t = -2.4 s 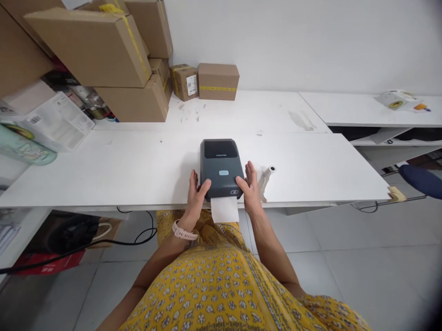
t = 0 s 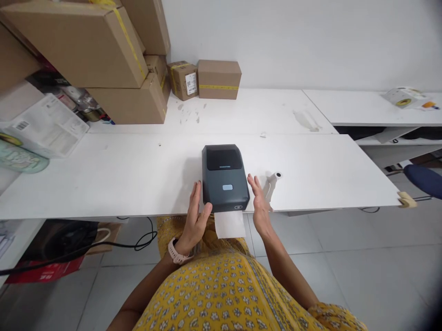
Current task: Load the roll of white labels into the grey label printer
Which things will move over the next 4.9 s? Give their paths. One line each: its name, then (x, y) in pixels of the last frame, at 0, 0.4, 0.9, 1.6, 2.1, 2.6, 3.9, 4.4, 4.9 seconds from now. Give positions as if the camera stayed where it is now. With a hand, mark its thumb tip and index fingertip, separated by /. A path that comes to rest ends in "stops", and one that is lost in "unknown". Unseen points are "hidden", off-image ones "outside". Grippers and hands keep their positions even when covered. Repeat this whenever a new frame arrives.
grey label printer: (225, 178) (226, 177) (223, 157) (224, 152) stops
large roll of white labels: hidden hidden (222, 171) (220, 170) (237, 161) (253, 152) stops
small white paper roll with black core: (276, 179) (276, 179) (276, 179) (276, 179) (276, 179) (276, 179) (223, 175) (222, 179) (221, 180)
left hand: (210, 204)/(201, 183) (201, 197)/(202, 177) (202, 175)/(200, 169) (206, 178)/(203, 167) (206, 178)/(204, 168) (205, 179)/(205, 168) (207, 177)/(207, 166) (210, 175)/(207, 166) (210, 174)/(205, 161)
right hand: (255, 196)/(249, 177) (259, 196)/(249, 170) (252, 91)/(244, 83) (220, 176)/(214, 162) (242, 176)/(224, 149) (252, 160)/(248, 143) (222, 178)/(215, 174) (221, 180)/(213, 176) (221, 184)/(221, 181)

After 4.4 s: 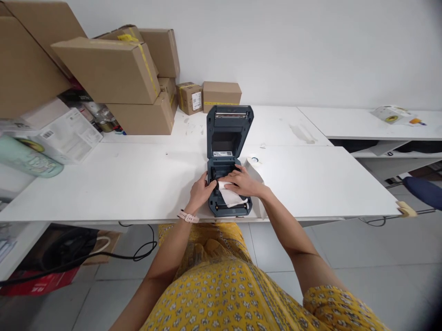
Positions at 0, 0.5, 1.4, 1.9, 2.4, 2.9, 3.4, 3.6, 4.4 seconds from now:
left hand: (215, 181)/(211, 173) (214, 180)/(209, 168) (225, 193)/(226, 181) (226, 195)/(233, 187) (225, 196)/(233, 194) (226, 196)/(233, 194) (227, 197)/(233, 195) stops
right hand: (225, 186)/(217, 182) (225, 189)/(224, 186) (229, 197)/(226, 183) (234, 177)/(232, 169) (234, 176)/(234, 166) (235, 187)/(235, 165) stops

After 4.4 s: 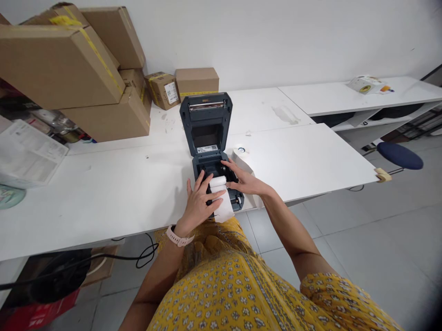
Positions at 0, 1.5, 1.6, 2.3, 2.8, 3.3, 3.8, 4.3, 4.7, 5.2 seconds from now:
grey label printer: (211, 153) (211, 153) (211, 154) (218, 180) (218, 180) (218, 181) (216, 181) (216, 174) (212, 157) (213, 157)
left hand: (220, 198)/(225, 192) (233, 244)/(239, 232) (225, 244)/(233, 235) (214, 197)/(199, 182) (212, 212)/(196, 194) (232, 213)/(235, 218) (194, 210)/(199, 211) (195, 181)/(193, 172) (203, 182)/(196, 171) (201, 180)/(194, 165)
right hand: (226, 185)/(221, 161) (236, 85)/(232, 75) (229, 72)/(215, 81) (234, 194)/(238, 175) (235, 195)/(241, 177) (237, 194)/(242, 175) (220, 202)/(217, 194) (242, 169)/(237, 139) (219, 105)/(229, 80) (213, 185)/(207, 182)

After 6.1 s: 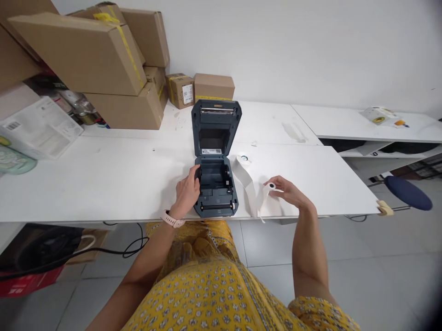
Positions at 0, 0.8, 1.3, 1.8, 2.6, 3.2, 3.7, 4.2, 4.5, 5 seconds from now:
grey label printer: (215, 159) (215, 159) (215, 159) (215, 159) (215, 159) (215, 159) (215, 160) (215, 180) stops
large roll of white labels: (243, 164) (223, 170) (209, 175) (208, 177) (212, 176) stops
left hand: (196, 180)/(198, 166) (195, 180)/(195, 166) (195, 180)/(195, 166) (195, 180)/(195, 166) (196, 180)/(196, 169) (204, 183)/(197, 172) (210, 202)/(190, 183) (210, 214)/(187, 186) (206, 198)/(196, 182) (208, 200)/(198, 183)

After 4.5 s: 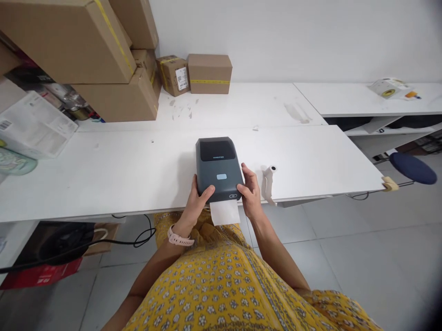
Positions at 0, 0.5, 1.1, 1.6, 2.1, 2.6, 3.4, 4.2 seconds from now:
grey label printer: (218, 169) (219, 168) (220, 167) (220, 170) (219, 170) (219, 170) (220, 166) (213, 146)
left hand: (211, 185)/(199, 170) (213, 186)/(201, 171) (213, 186)/(200, 173) (222, 216)/(223, 219) (226, 217)/(221, 226) (190, 196)/(193, 191) (191, 177)/(196, 161) (201, 170)/(197, 159)
right hand: (237, 184)/(240, 169) (238, 185)/(238, 168) (239, 186)/(239, 170) (237, 188)/(240, 169) (235, 189)/(234, 173) (220, 194)/(221, 183) (248, 180)/(244, 157) (228, 83)/(235, 66)

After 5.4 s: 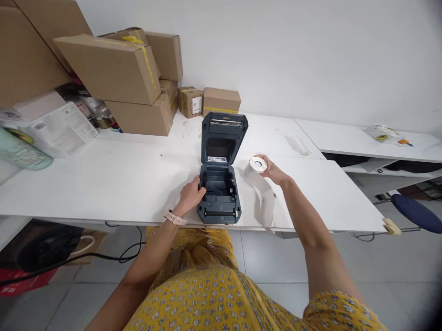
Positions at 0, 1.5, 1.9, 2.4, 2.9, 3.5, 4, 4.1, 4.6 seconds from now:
large roll of white labels: (257, 167) (250, 174) stops
left hand: (201, 188)/(201, 176) (204, 187)/(203, 175) (206, 186)/(204, 175) (207, 186)/(203, 175) (212, 194)/(210, 182) (218, 203)/(217, 189) stops
right hand: (255, 175)/(253, 159) (217, 194)/(209, 185) (217, 192)/(210, 190) (216, 210)/(211, 198) (215, 212)/(212, 176) (216, 211)/(211, 178) (244, 148)/(239, 138) (250, 125)/(248, 110) (254, 133)/(241, 121)

